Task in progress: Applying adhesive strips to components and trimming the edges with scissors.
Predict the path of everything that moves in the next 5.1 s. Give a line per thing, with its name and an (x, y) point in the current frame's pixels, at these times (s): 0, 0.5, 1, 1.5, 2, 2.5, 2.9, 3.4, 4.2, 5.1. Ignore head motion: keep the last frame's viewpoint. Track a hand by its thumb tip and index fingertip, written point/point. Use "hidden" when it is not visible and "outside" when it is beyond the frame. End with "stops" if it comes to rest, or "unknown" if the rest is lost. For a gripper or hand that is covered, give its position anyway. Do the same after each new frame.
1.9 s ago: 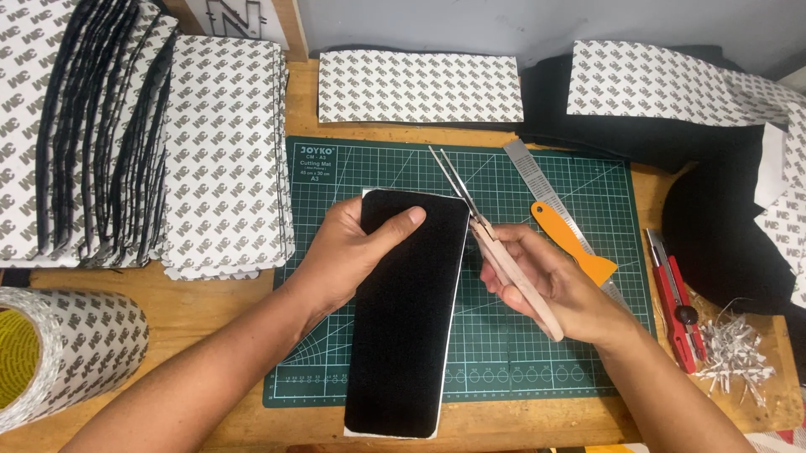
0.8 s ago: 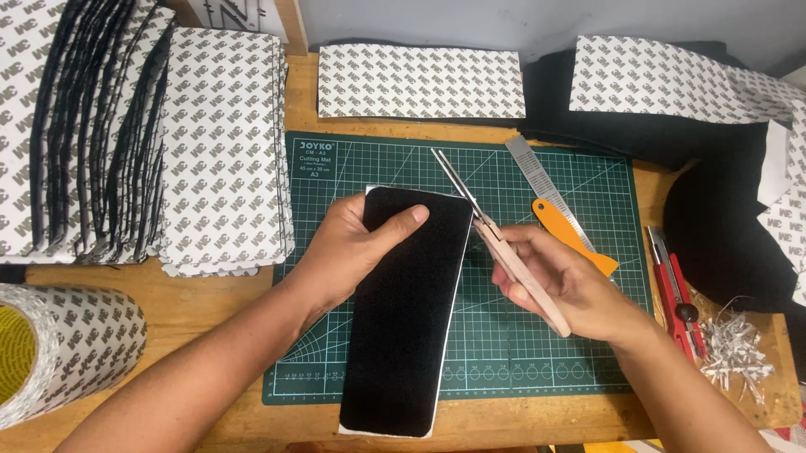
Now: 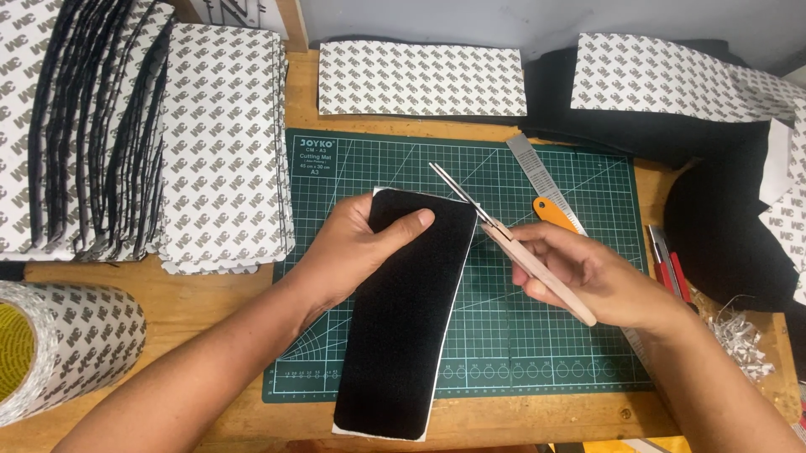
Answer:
black panel with white adhesive backing: (403, 313) (404, 311) (422, 317) (415, 301) (391, 330) (390, 313) stops
beige-handled scissors: (510, 244) (523, 211) (506, 176) (534, 200) (538, 248) (524, 248) (506, 255) (500, 254) (539, 215) (499, 207)
left hand: (429, 217)/(436, 214) (429, 217)/(440, 204) (439, 233)/(440, 221) (445, 223)/(456, 213) (456, 274)/(466, 272) (463, 260)/(455, 230) (468, 252)/(464, 247) (459, 242)/(459, 246) (432, 222)/(433, 209) (444, 253)/(450, 245)
right hand: (529, 291)/(504, 242) (533, 265)/(514, 227) (488, 223)/(501, 179) (516, 255)/(528, 212) (531, 300)/(539, 244) (533, 281)/(553, 225) (523, 287)/(537, 234) (516, 284)/(528, 234) (520, 261)/(541, 215) (485, 253)/(503, 200)

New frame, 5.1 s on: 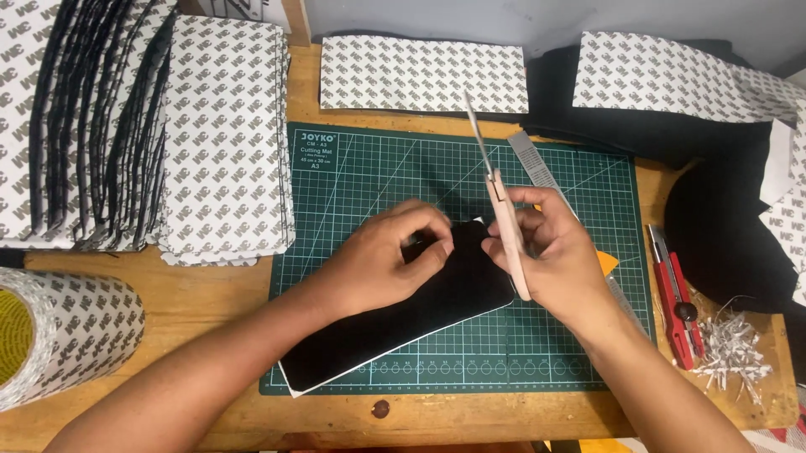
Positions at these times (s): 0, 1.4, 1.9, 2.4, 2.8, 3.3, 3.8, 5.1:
beige-handled scissors: (500, 204) (535, 280) (531, 280) (529, 277) (526, 276) (525, 276) (526, 277) (532, 281)
left hand: (445, 248)/(450, 241) (454, 276)/(468, 280) (456, 277)/(468, 280) (454, 276)/(467, 280) (455, 275)/(466, 280) (456, 274)/(467, 279) (456, 277)/(467, 279) (453, 280)/(466, 286)
right hand: (485, 250)/(504, 198) (549, 337)/(521, 287) (544, 336)/(518, 288) (540, 334)/(516, 288) (536, 327)/(512, 288) (535, 324)/(514, 290) (538, 323)/(516, 289) (544, 328)/(520, 292)

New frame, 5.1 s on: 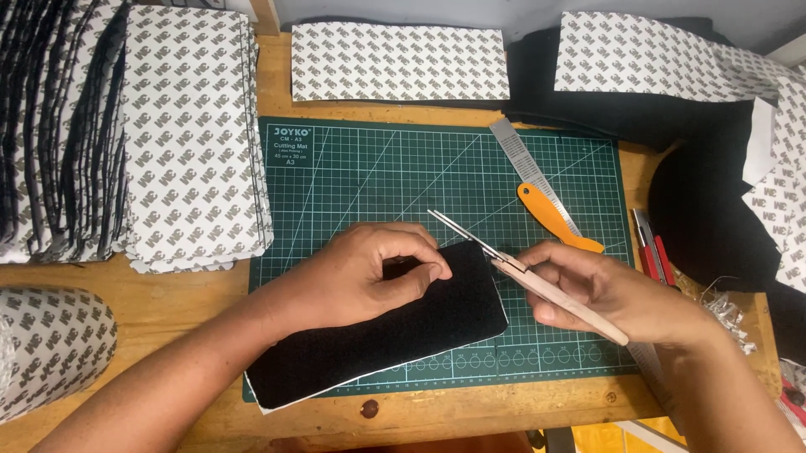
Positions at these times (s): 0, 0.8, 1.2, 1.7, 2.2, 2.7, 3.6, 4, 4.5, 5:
black panel with white adhesive backing: (377, 320) (372, 322) (370, 322) (368, 321) (359, 320) stops
beige-handled scissors: (518, 271) (521, 272) (520, 273) (508, 272) (517, 276) (504, 281) stops
right hand: (531, 318)/(507, 282) (536, 319)/(508, 284) (536, 324)/(507, 285) (524, 326)/(495, 280) (542, 336)/(505, 278) (527, 339)/(490, 282) (529, 341)/(492, 290) (522, 339)/(491, 288) (516, 335)/(493, 288) (519, 332)/(495, 287)

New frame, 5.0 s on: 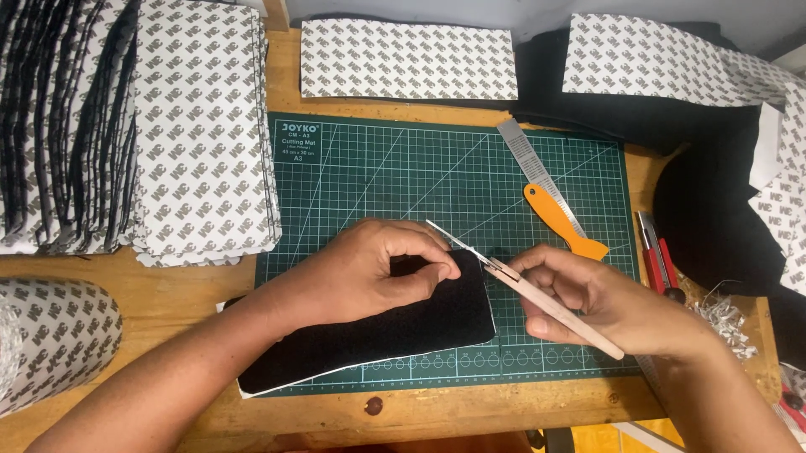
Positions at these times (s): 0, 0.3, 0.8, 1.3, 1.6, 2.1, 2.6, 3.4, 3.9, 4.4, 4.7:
black panel with white adhesive backing: (363, 316) (362, 317) (358, 315) (372, 310) (391, 299) stops
beige-handled scissors: (511, 279) (512, 279) (514, 277) (531, 229) (531, 216) (493, 230) (479, 231) (567, 192) stops
left hand: (446, 274)/(459, 281) (447, 276)/(459, 282) (444, 279)/(456, 284) (432, 238)/(445, 242) (426, 227)/(439, 210) (436, 236)/(440, 214) (431, 222)/(434, 222) (417, 199)/(435, 203) (428, 215)/(441, 219) (435, 226)/(443, 236) (438, 232)/(449, 239)
right hand: (525, 332)/(501, 286) (525, 328)/(503, 287) (525, 322)/(509, 286) (528, 285)/(531, 237) (514, 262)/(551, 198) (512, 258)/(522, 203) (499, 258)/(504, 203) (576, 234)/(589, 184) (488, 244)/(488, 217) (447, 228)/(441, 208) (448, 226)/(445, 222)

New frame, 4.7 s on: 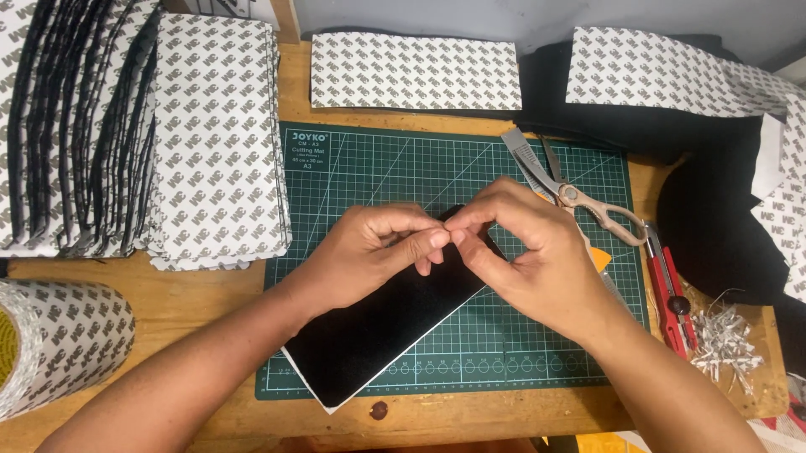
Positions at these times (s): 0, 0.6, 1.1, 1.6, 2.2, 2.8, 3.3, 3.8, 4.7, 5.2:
tiny white adhesive offcut: (448, 233) (451, 239) (468, 210) (453, 227) hidden hidden hidden hidden hidden hidden
left hand: (445, 240)/(455, 247) (444, 247)/(451, 245) (446, 235)/(453, 226) (447, 233)/(454, 233) (447, 232)/(457, 240) (449, 247)/(459, 237) (455, 290)/(463, 261) (450, 281)/(451, 243) (443, 268)/(456, 231) (445, 269)/(459, 217)
right hand: (455, 234)/(451, 230) (459, 238)/(454, 243) (481, 212)/(474, 210) (458, 227)/(458, 229) (455, 241)/(459, 226) (628, 300)/(632, 289) (734, 323)/(733, 332) (774, 354)/(755, 330) (707, 309)/(708, 300) (619, 306)/(593, 296)

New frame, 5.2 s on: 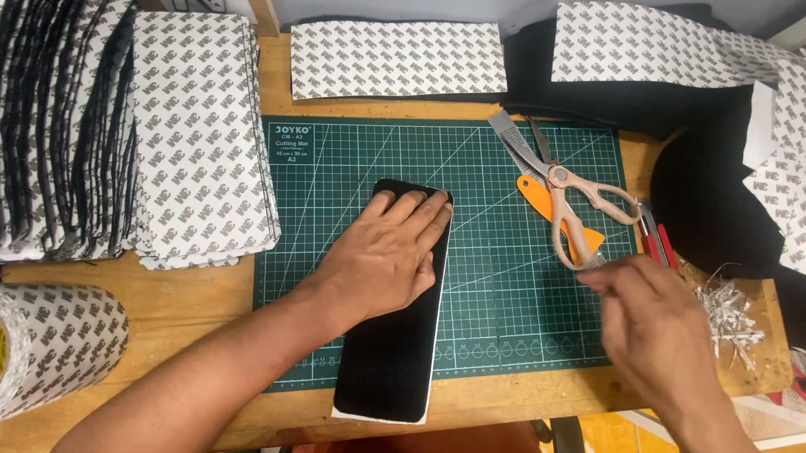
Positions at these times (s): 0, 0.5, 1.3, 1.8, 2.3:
black panel with white adhesive backing: (398, 299) (408, 280) (409, 278) (399, 281) (414, 263)
left hand: (435, 259)/(448, 206) (399, 218)/(400, 216) (453, 348)/(485, 284) (469, 335)/(463, 286) (493, 275)/(464, 243)
right hand: (612, 288)/(586, 279) (563, 295)/(552, 259) (534, 322)/(532, 283) (526, 320)/(543, 268) (524, 291)/(548, 216)

